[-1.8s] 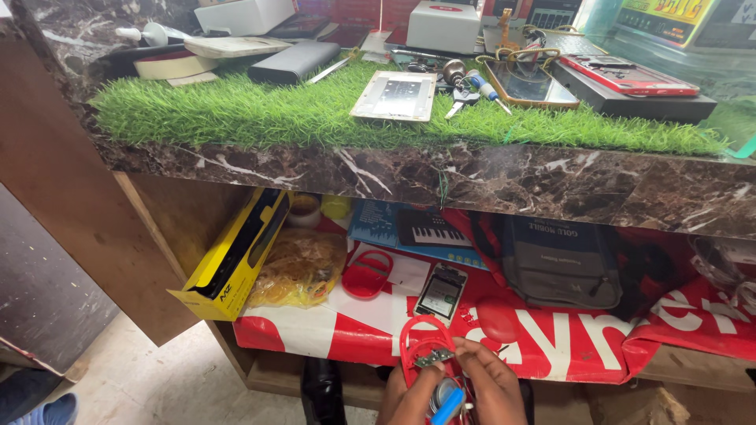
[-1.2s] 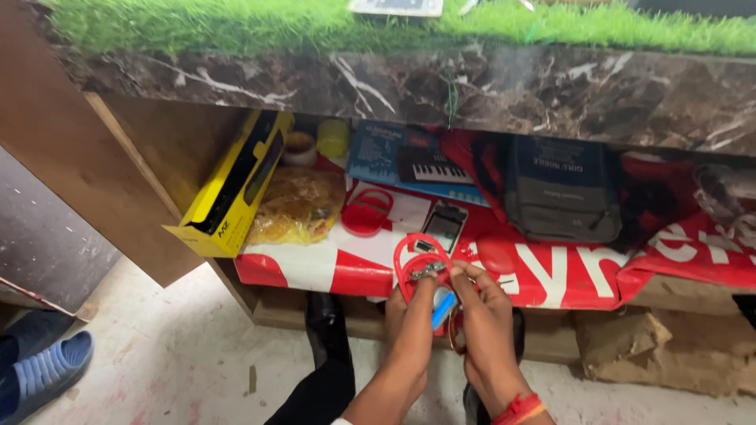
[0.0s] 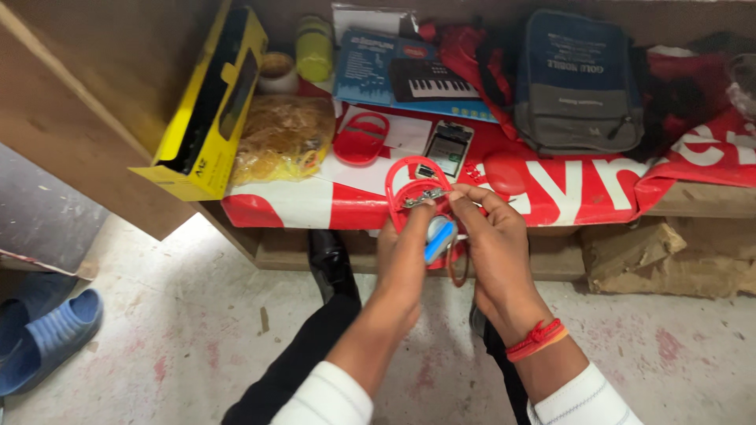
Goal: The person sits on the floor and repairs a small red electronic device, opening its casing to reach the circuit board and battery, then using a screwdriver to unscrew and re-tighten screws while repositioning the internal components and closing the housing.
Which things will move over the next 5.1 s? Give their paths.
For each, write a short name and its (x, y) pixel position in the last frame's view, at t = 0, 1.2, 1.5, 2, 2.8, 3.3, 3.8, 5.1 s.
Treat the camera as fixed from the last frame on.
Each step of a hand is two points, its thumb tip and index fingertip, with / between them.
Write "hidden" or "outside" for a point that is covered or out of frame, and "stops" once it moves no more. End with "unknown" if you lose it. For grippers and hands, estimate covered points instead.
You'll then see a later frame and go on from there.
small green circuit board: (424, 197) (440, 211) (447, 207) (453, 204) (444, 206) (438, 208) (437, 209) (446, 203)
red and cream screwdriver: hidden (515, 204) (509, 208) (500, 213) (501, 210) (507, 207) (505, 208) (498, 213)
left hand: (426, 202)/(438, 206) (387, 196)/(448, 196) (386, 194)/(443, 193) (394, 195)/(438, 188) (398, 191)/(448, 190) (404, 197)/(443, 197) (404, 196)/(447, 197) (396, 196)/(442, 192)
right hand: (457, 198)/(451, 192) (429, 233)/(459, 191) (446, 227)/(462, 191) (461, 218)/(468, 189) (445, 228)/(463, 191) (435, 232)/(458, 194) (435, 231)/(456, 195) (453, 222)/(462, 194)

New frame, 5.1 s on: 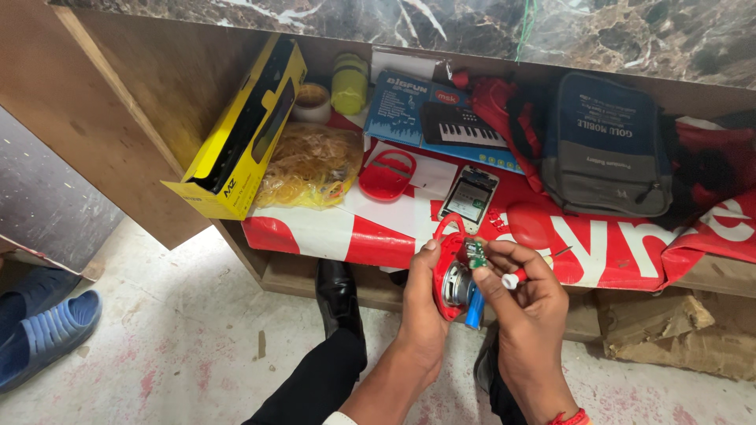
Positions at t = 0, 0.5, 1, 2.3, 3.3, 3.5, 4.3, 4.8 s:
small green circuit board: (475, 254) (464, 261) (464, 261) (462, 260) (491, 248) stops
red and cream screwdriver: (529, 270) (534, 268) (534, 267) (541, 263) (556, 268) (556, 266) (547, 269) (530, 272)
left hand: (425, 241)/(472, 242) (430, 244)/(473, 250) (432, 244)/(470, 247) (416, 242)/(474, 250) (383, 243)/(461, 236) (381, 243)/(458, 235) (391, 245)/(462, 236) (412, 245)/(476, 240)
right hand: (480, 274)/(491, 246) (459, 284)/(484, 249) (459, 284)/(483, 249) (451, 283)/(480, 249) (497, 269)/(510, 241) (500, 268)/(510, 241) (497, 266)/(503, 244) (514, 266)/(503, 245)

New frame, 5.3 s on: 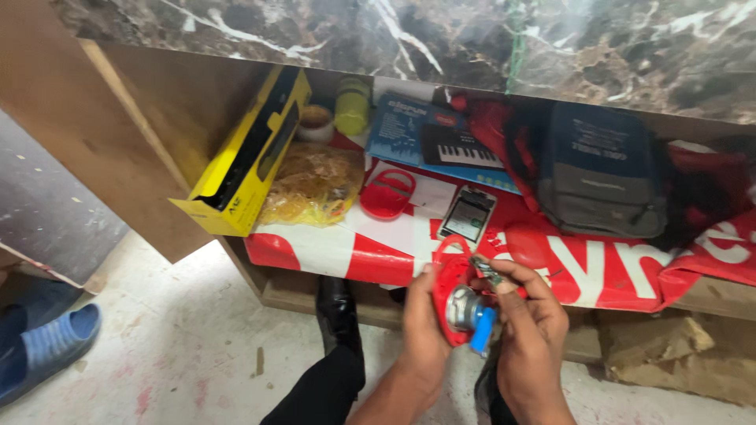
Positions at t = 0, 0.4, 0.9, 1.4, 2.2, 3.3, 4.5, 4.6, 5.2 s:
small red speaker with open casing: (456, 295) (486, 290) (510, 290) (510, 298) (465, 306) (449, 297) stops
small green circuit board: (487, 270) hidden hidden hidden (474, 274) (482, 274) (475, 277) stops
red and cream screwdriver: hidden hidden hidden hidden (519, 296) (537, 295) (529, 300) (526, 301) (512, 300)
left hand: (423, 267)/(469, 261) (515, 321)/(466, 258) (524, 342)/(479, 256) (478, 298)/(482, 264) (469, 291)/(476, 278) (427, 270)/(472, 281) (444, 280)/(470, 294) (445, 282)/(470, 291) (431, 276)/(466, 287)
right hand: (504, 286)/(493, 263) (520, 296)/(502, 279) (546, 295)/(520, 279) (545, 296)/(521, 281) (481, 289)/(491, 268) (481, 284)/(496, 272) (487, 280)/(486, 278) stops

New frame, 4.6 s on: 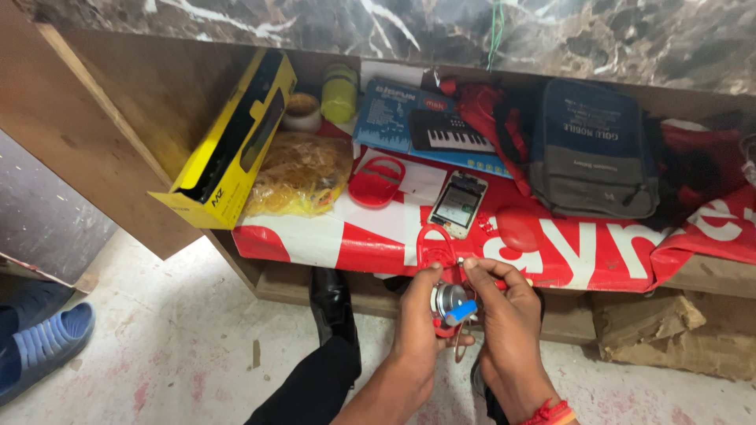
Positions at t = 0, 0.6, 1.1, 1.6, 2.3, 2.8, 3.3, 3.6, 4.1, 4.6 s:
small green circuit board: (463, 262) (464, 261) (469, 256) (469, 255) (465, 256) (459, 258) (458, 257) (455, 258) (449, 267) (446, 268)
red and cream screwdriver: (516, 283) (502, 283) hidden hidden (504, 277) (513, 272) (512, 274) (511, 274) (501, 281) (494, 283)
left hand: (434, 267)/(460, 275) (420, 261)/(456, 271) (411, 254)/(460, 268) (418, 253)/(452, 262) (419, 253)/(447, 263) (428, 256)/(448, 259) (431, 262)/(445, 254) (430, 256)/(450, 257) (430, 261)/(448, 272) (430, 262)/(444, 273)
right hand: (475, 266)/(475, 262) (474, 263)/(472, 262) (495, 264)/(484, 259) (489, 265)/(480, 253) (485, 265)/(477, 254) (466, 272)/(469, 257) (464, 270)/(466, 258) (461, 270)/(463, 258) (458, 270)/(458, 263) (455, 270)/(456, 265)

